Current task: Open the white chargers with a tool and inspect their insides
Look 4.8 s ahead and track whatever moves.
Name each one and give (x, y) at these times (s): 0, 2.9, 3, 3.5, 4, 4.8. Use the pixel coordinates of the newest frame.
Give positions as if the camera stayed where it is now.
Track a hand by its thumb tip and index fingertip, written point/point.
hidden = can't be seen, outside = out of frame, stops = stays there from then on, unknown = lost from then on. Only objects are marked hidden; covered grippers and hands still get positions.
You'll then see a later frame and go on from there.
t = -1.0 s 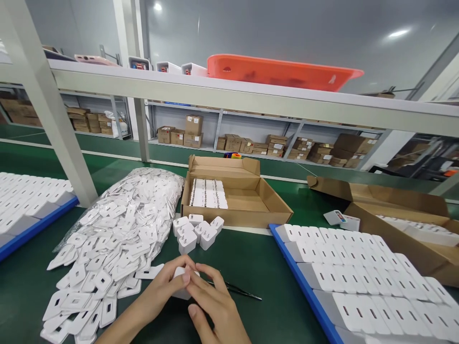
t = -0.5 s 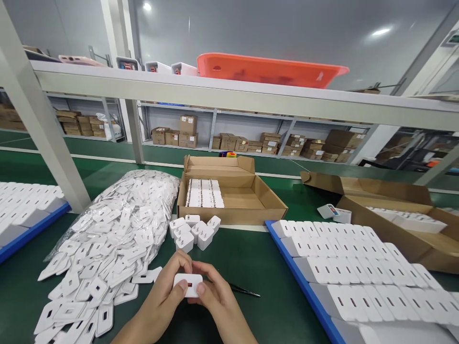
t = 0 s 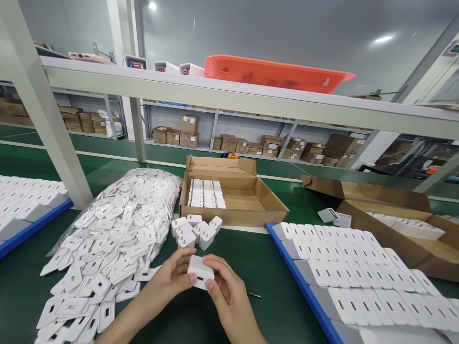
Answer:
white USB charger: (201, 272) outside outside outside outside hidden
left hand: (199, 271)/(199, 252) (202, 293)/(213, 278) (203, 294)/(214, 279) (197, 286)/(207, 269) (197, 277)/(206, 262) (189, 267)/(193, 238)
right hand: (209, 275)/(201, 264) outside outside outside (329, 315)/(326, 300) (196, 236)/(180, 255)

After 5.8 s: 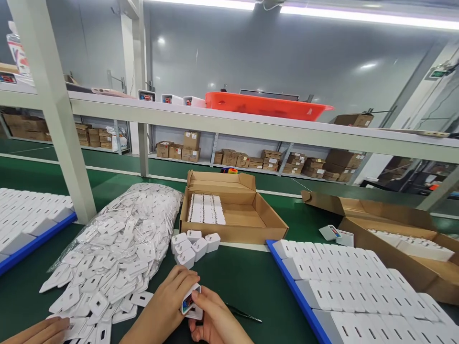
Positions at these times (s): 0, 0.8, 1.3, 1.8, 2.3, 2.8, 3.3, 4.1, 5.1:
white slotted charger cover: (195, 312) (193, 317) (193, 318) (192, 319) (192, 318) (193, 318) (194, 319) (210, 278) (189, 292)
left hand: (187, 291)/(202, 284) (172, 303)/(198, 288) (174, 298)/(198, 289) (171, 302)/(198, 288) (173, 301)/(200, 289) (176, 295)/(197, 287) (186, 297)/(198, 288) (200, 294)/(191, 286) (191, 289)/(199, 288)
right hand: (192, 289)/(189, 295) (189, 302)/(188, 299) (188, 301)/(186, 300) (188, 305)/(185, 299) (186, 300)/(185, 299) (188, 295)/(186, 301) (189, 301)/(186, 305) (208, 280)/(204, 277) (191, 305)/(180, 304)

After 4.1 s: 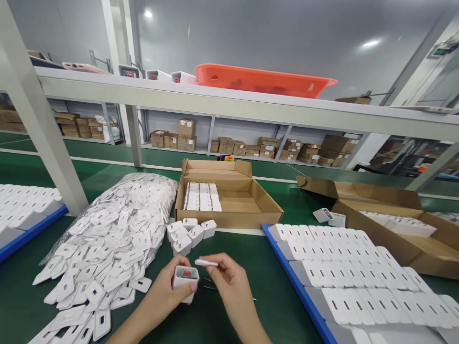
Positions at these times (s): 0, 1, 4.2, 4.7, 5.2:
white USB charger: (186, 283) (178, 284) outside outside outside
white slotted charger cover: (207, 263) (180, 276) outside outside outside
left hand: (197, 278)/(188, 271) (187, 274)/(196, 273) unknown
right hand: (204, 265)/(201, 262) (188, 289)/(176, 289) outside/(382, 338) outside/(378, 338) (258, 322)/(242, 287)

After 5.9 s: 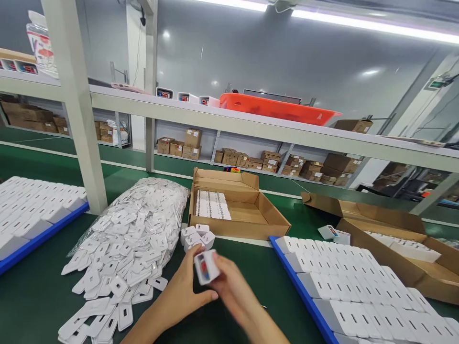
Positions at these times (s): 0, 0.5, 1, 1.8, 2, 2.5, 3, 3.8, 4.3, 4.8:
white USB charger: (207, 267) (176, 263) (183, 261) (201, 291) (200, 289) (201, 284) (204, 284) (202, 286) (195, 279) (201, 278)
white slotted charger cover: (159, 283) hidden hidden hidden hidden hidden (219, 270) (204, 272) (197, 274) (202, 275)
left hand: (209, 289)/(203, 247) (184, 258)/(179, 243) (188, 263)/(183, 246) (198, 296)/(204, 286) (197, 297)/(203, 284) (194, 288)/(207, 272) (214, 283)/(212, 283) (213, 281)/(214, 281) (197, 268)/(202, 276) (198, 276)/(206, 271)
right hand: (214, 249)/(204, 259) (168, 298)/(158, 290) (191, 287)/(176, 283) (208, 291)/(214, 298) (208, 291)/(215, 296) (205, 281)/(212, 293) (223, 268)/(211, 259) (215, 273)/(204, 268) (207, 275)/(200, 262) (210, 269)/(201, 262)

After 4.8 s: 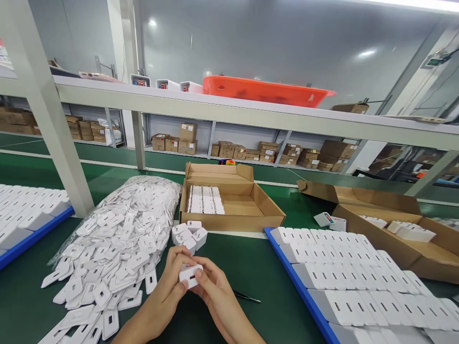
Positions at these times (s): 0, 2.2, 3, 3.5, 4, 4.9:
white USB charger: (190, 276) outside hidden hidden hidden hidden
white USB charger: hidden hidden (185, 261) (152, 241) (171, 259) (179, 275)
white slotted charger cover: (191, 273) outside hidden hidden hidden hidden
left hand: (186, 275)/(196, 268) (195, 297)/(196, 294) (180, 262)/(179, 243) (148, 230)/(141, 219) (173, 259)/(173, 245) (178, 275)/(188, 262)
right hand: (197, 268)/(189, 260) outside (181, 253)/(182, 251) (133, 310)/(135, 290) (179, 301)/(175, 289) (196, 291)/(184, 295)

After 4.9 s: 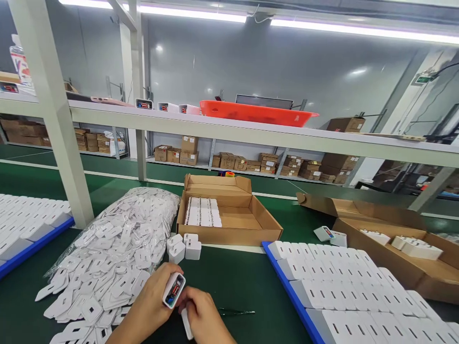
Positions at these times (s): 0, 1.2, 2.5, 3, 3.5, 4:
white USB charger: (173, 290) (182, 303) (187, 304) (183, 298) (181, 299) (179, 300)
white slotted charger cover: (187, 323) (194, 308) (197, 280) (188, 285) (187, 286) (181, 288)
left hand: (172, 289)/(182, 276) (173, 294)/(189, 293) (202, 315)/(196, 302) (197, 310)/(190, 301) (195, 309)/(189, 302) (185, 295)/(183, 298)
right hand: (190, 308)/(177, 311) (185, 304)/(188, 309) (200, 282)/(194, 279) (193, 284)/(183, 282) (194, 288)/(182, 285) (188, 293)/(177, 290)

